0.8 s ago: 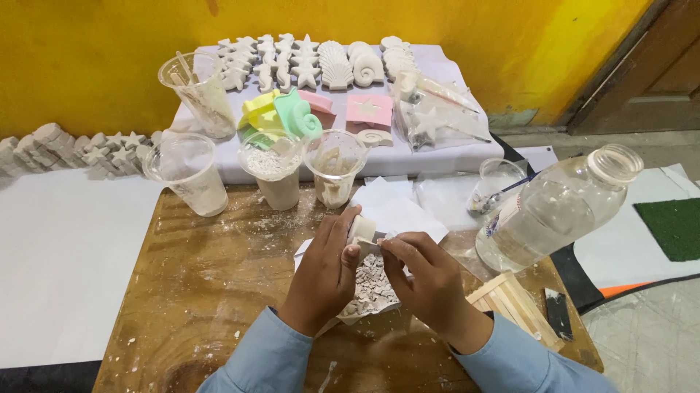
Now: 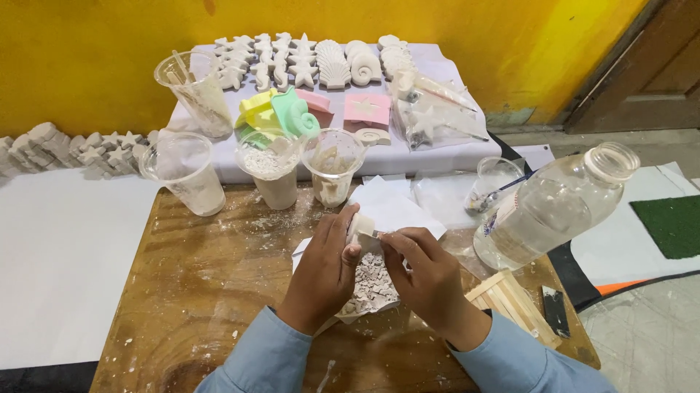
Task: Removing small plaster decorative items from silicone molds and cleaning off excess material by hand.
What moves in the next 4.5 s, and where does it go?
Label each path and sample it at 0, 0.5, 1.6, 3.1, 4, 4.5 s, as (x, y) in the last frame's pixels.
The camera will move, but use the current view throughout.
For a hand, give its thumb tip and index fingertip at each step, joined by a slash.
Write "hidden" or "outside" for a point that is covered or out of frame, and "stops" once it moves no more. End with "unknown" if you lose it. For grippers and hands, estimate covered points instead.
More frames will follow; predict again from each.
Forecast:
left hand: (356, 243)/(356, 206) (356, 245)/(355, 207) (352, 244)/(354, 205) (372, 242)/(359, 200) (378, 256)/(357, 200) (383, 264)/(354, 201)
right hand: (388, 245)/(386, 236) (384, 246)/(382, 238) (378, 253)/(377, 250) (396, 234)/(388, 230) (393, 232)/(385, 229) (389, 238)/(385, 235)

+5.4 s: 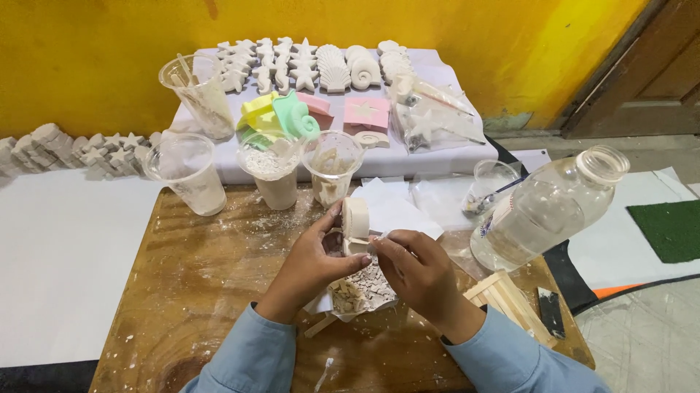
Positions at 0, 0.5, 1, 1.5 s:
right hand: (380, 242)/(371, 242) (380, 247)/(373, 247) (380, 252)/(376, 244) (385, 247)/(387, 240)

